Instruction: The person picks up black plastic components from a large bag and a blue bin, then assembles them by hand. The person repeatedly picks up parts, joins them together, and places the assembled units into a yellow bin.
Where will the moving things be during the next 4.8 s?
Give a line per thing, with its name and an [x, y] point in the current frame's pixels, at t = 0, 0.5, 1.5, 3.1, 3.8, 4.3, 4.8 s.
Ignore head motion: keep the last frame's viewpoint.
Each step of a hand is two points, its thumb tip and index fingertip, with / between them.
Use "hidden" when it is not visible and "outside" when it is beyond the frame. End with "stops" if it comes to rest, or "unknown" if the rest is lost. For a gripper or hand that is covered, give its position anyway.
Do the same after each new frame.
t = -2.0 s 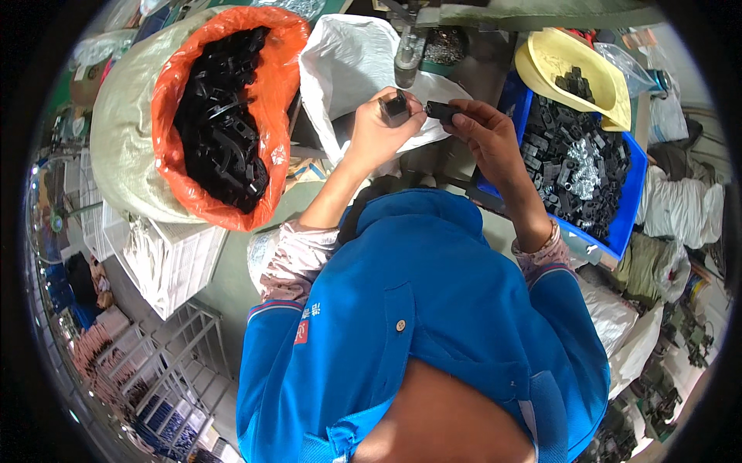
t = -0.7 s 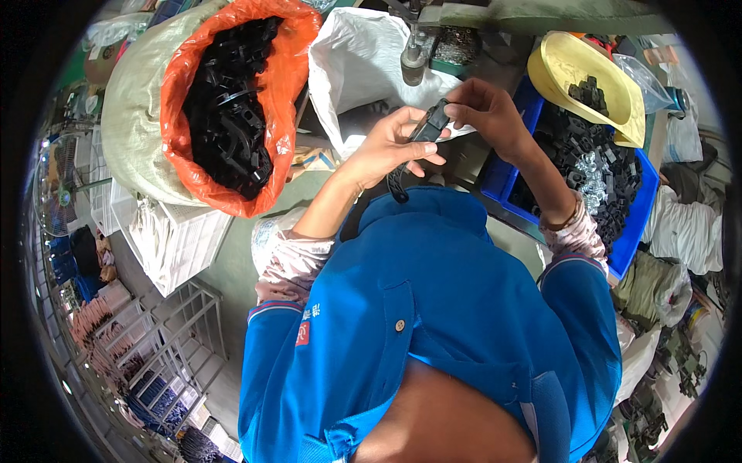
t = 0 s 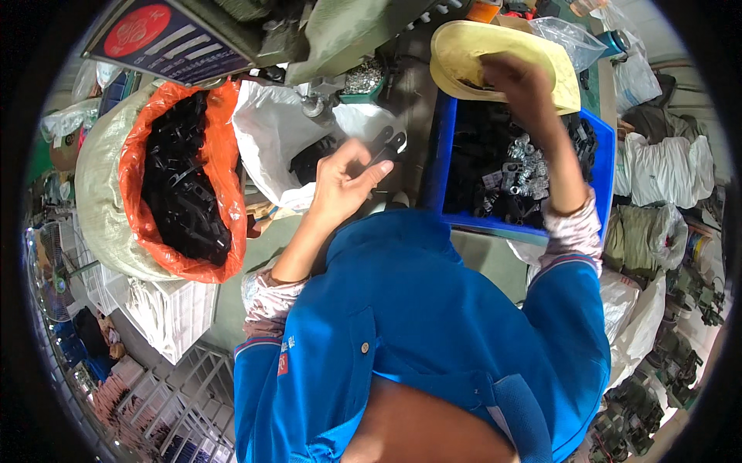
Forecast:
black plastic hook: [380, 150] [376, 139] [310, 142] [292, 105] hidden hidden hidden
black plastic connector piece: hidden [510, 68] [344, 121] [327, 91] hidden hidden hidden
left hand: [387, 167]/[365, 169] [382, 157]/[363, 169] [316, 155]/[301, 154] [291, 119]/[283, 112] [297, 209]/[293, 191] [177, 177]/[176, 157] [160, 203]/[160, 194]
right hand: [486, 71]/[482, 61] [508, 49]/[500, 53] [343, 135]/[335, 115] [382, 82]/[380, 63] [349, 87]/[346, 79] [334, 97]/[336, 85] [447, 204]/[447, 196]

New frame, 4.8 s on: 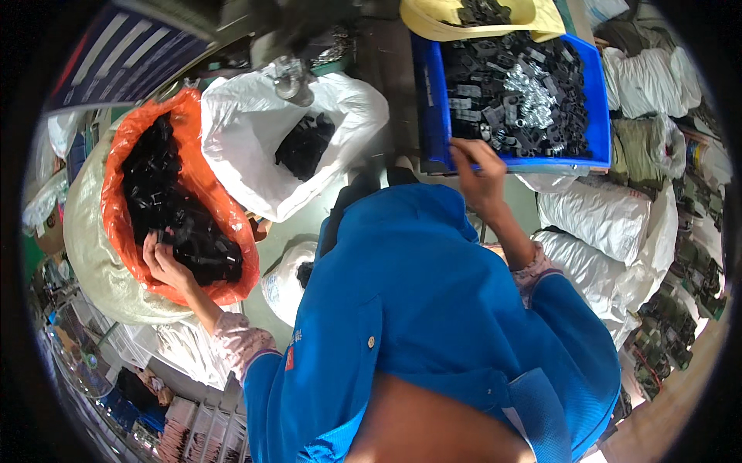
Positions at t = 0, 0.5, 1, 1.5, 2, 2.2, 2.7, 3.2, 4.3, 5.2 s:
black plastic hook: [166, 238] [389, 164] [435, 156] [431, 127] [388, 124] [350, 138] [310, 157] [322, 151] [375, 180] [406, 112]
small black plastic slider: hidden hidden hidden [453, 133] [418, 123] [371, 127] [358, 127] [366, 123] [383, 123] hidden
left hand: [156, 243]/[153, 234] [406, 137]/[406, 121] [461, 154]/[462, 142] [457, 145]/[448, 129] [425, 133]/[411, 111] [387, 130]/[368, 114] [343, 142]/[330, 131] [351, 139]/[342, 136] [392, 162]/[387, 138] [422, 121]/[403, 140]
right hand: [454, 150]/[453, 142] [485, 142]/[493, 127] [512, 145]/[510, 138] [511, 135]/[509, 131] [439, 120]/[429, 111] [394, 134]/[381, 115] [374, 125]/[358, 118] [381, 116]/[366, 111] [393, 107]/[379, 101] [472, 37]/[465, 24]

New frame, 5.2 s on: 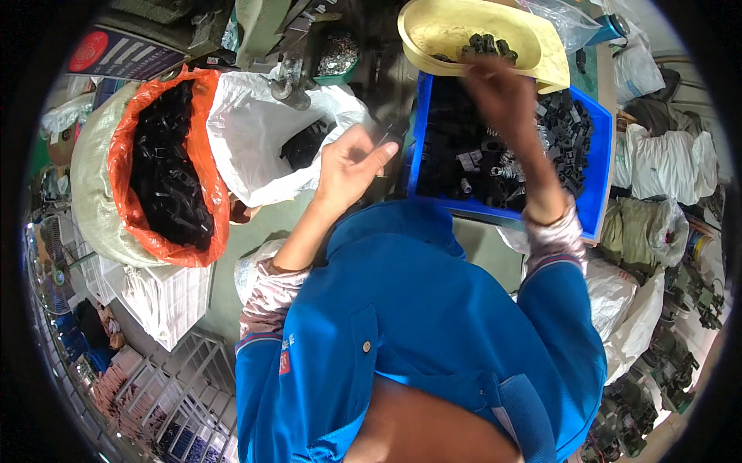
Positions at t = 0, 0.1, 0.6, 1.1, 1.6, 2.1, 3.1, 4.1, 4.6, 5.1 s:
black plastic hook: [378, 137] [376, 134] [349, 117] [301, 126] [279, 129] [266, 101] [263, 91] hidden hidden hidden
black plastic connector piece: hidden hidden [450, 25] [344, 100] [308, 107] [299, 89] [299, 76] hidden hidden hidden
black plastic hook: hidden hidden hidden hidden hidden hidden hidden hidden [148, 151] [225, 148]
left hand: [392, 148]/[369, 162] [389, 146]/[366, 162] [361, 130]/[346, 144] [309, 143]/[290, 150] [283, 145]/[261, 152] [264, 119]/[243, 121] [260, 107]/[259, 96] [175, 122]/[170, 115] [139, 182]/[144, 189] [259, 169]/[241, 140]
right hand: [463, 76]/[462, 62] [495, 39]/[490, 32] [453, 29]/[440, 18] [350, 110]/[341, 91] [309, 120]/[298, 101] [302, 100]/[293, 82] [346, 55]/[345, 48] [357, 66]/[359, 60] [356, 61]/[359, 55] [290, 72]/[294, 70]

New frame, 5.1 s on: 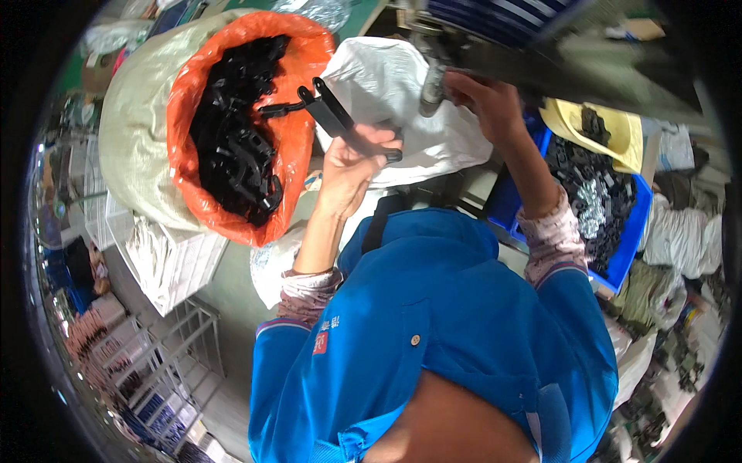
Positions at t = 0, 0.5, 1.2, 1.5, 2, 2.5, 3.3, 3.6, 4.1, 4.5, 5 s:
black plastic hook: [344, 127] [379, 170] [526, 197] [532, 188] [523, 210] [556, 175] [546, 182] [510, 174] [465, 163] [456, 152] [467, 192]
small black plastic slider: hidden hidden hidden [551, 214] [541, 188] [569, 193] [564, 184] [532, 166] [508, 162] [507, 158] [512, 156]
small metal spring: hidden hidden hidden hidden hidden [587, 213] [580, 189] [537, 166] [497, 157] stops
left hand: [379, 163]/[366, 126] [417, 178]/[416, 148] [539, 193]/[540, 192] [550, 200]/[546, 191] [538, 172]/[541, 171] [573, 194]/[573, 180] [557, 190]/[568, 173] [532, 182]/[532, 157] [493, 162]/[491, 159] [489, 159]/[486, 157] [478, 169]/[479, 160]
right hand: [449, 80]/[448, 79] [440, 114]/[439, 107] [578, 203]/[587, 191] [549, 224]/[562, 212] [577, 192]/[580, 191] [592, 205]/[590, 204] [585, 192]/[587, 187] [547, 168]/[541, 160] [520, 169]/[509, 158] [518, 167]/[513, 153] [528, 155]/[516, 140]

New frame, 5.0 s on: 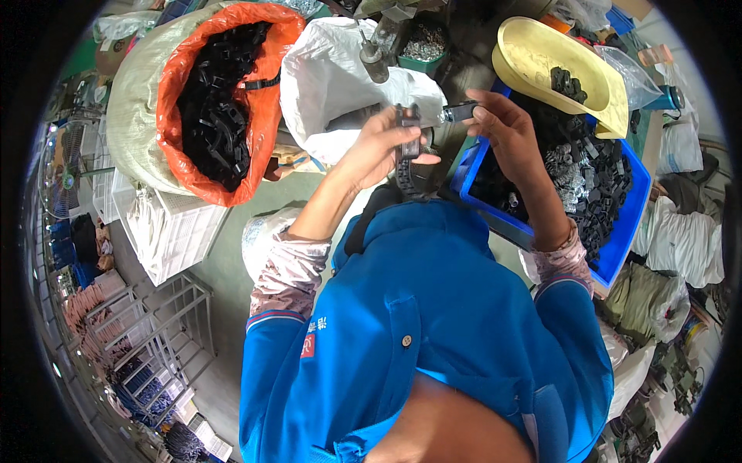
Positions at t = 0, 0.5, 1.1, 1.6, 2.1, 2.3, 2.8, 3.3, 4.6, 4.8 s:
black plastic hook: [407, 148] [421, 164] [425, 166] [452, 135] [452, 115] [439, 106] [399, 87] [365, 83] [349, 46] [352, 47]
small black plastic slider: [460, 112] [463, 118] [456, 133] hidden hidden hidden hidden hidden hidden hidden
black plastic connector piece: hidden hidden hidden hidden hidden hidden [506, 79] [407, 71] [408, 51] [393, 45]
left hand: [416, 123]/[423, 117] [440, 155]/[449, 138] [444, 157]/[450, 142] [466, 151]/[452, 124] [454, 130]/[433, 128] [446, 120]/[424, 120] [409, 103]/[390, 101] [366, 100]/[349, 100] [347, 56]/[352, 39] [348, 59]/[349, 46]
right hand: [477, 109]/[467, 97] [478, 112]/[470, 104] [471, 125]/[463, 117] [477, 133]/[474, 132] [502, 111]/[493, 100] [558, 71]/[568, 67] [510, 53]/[499, 48] [408, 80]/[403, 66] [411, 67]/[409, 50] [442, 61]/[442, 49]

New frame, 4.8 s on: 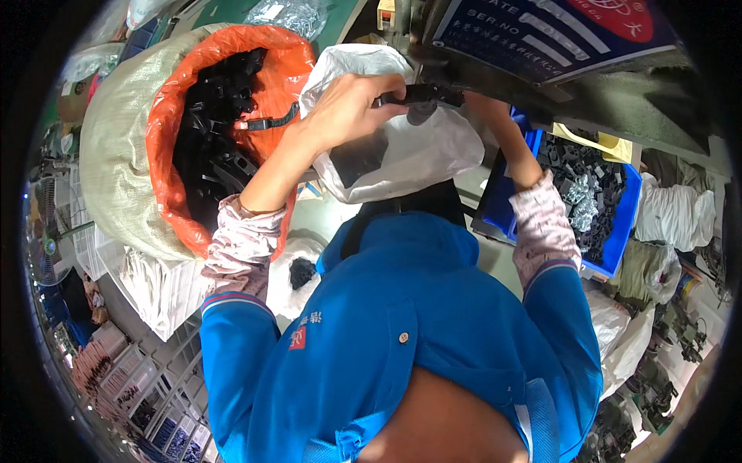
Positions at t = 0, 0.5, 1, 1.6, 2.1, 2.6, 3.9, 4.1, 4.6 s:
black plastic hook: [402, 95] [402, 128] hidden hidden hidden hidden hidden hidden hidden
black plastic connector piece: [450, 96] [441, 130] hidden hidden hidden hidden hidden hidden hidden
black plastic hook: [269, 122] [269, 122] [276, 125] [301, 132] [450, 172] [556, 191] [560, 215] [559, 189] [518, 207]
small black plastic slider: hidden hidden hidden hidden hidden hidden [559, 216] [561, 204] [536, 180]
small metal spring: hidden hidden hidden hidden hidden hidden hidden [566, 214] [545, 188]
left hand: [400, 110]/[397, 93] [392, 144]/[392, 134] [259, 130]/[262, 120] [302, 142]/[269, 109] [455, 180]/[456, 166] [550, 199]/[548, 175] [544, 213]/[559, 203] [558, 202]/[554, 187] [527, 175]/[524, 168]
right hand: [461, 90]/[457, 75] [458, 78]/[460, 65] [460, 89]/[455, 82] [419, 79]/[416, 85] [529, 209]/[534, 201] [568, 232]/[573, 228] [558, 223]/[560, 215] [567, 225]/[569, 215] [546, 199]/[549, 190]

